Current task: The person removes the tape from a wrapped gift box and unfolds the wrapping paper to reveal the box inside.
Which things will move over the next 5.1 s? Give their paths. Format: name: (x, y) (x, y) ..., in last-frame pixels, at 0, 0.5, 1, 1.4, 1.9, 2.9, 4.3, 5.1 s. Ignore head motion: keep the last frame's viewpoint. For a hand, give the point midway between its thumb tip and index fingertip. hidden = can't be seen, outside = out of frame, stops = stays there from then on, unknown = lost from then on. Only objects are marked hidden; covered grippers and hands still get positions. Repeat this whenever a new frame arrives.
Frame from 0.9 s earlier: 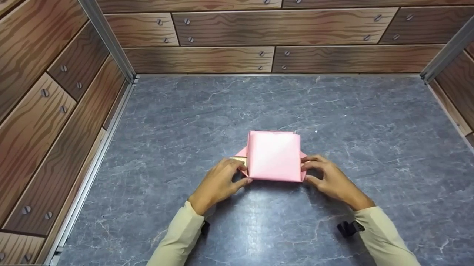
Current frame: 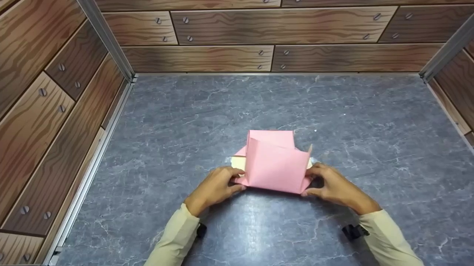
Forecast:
pink and cream wrapping paper: (274, 164) (274, 172) (275, 184) (276, 191) (275, 191) (276, 191) (276, 188) (275, 185)
left hand: (252, 182) (249, 185) (242, 192) (238, 195) (253, 197) (262, 188) (263, 146) (253, 130)
right hand: (306, 188) (308, 189) (312, 196) (319, 195) (303, 194) (301, 189) (302, 149) (301, 140)

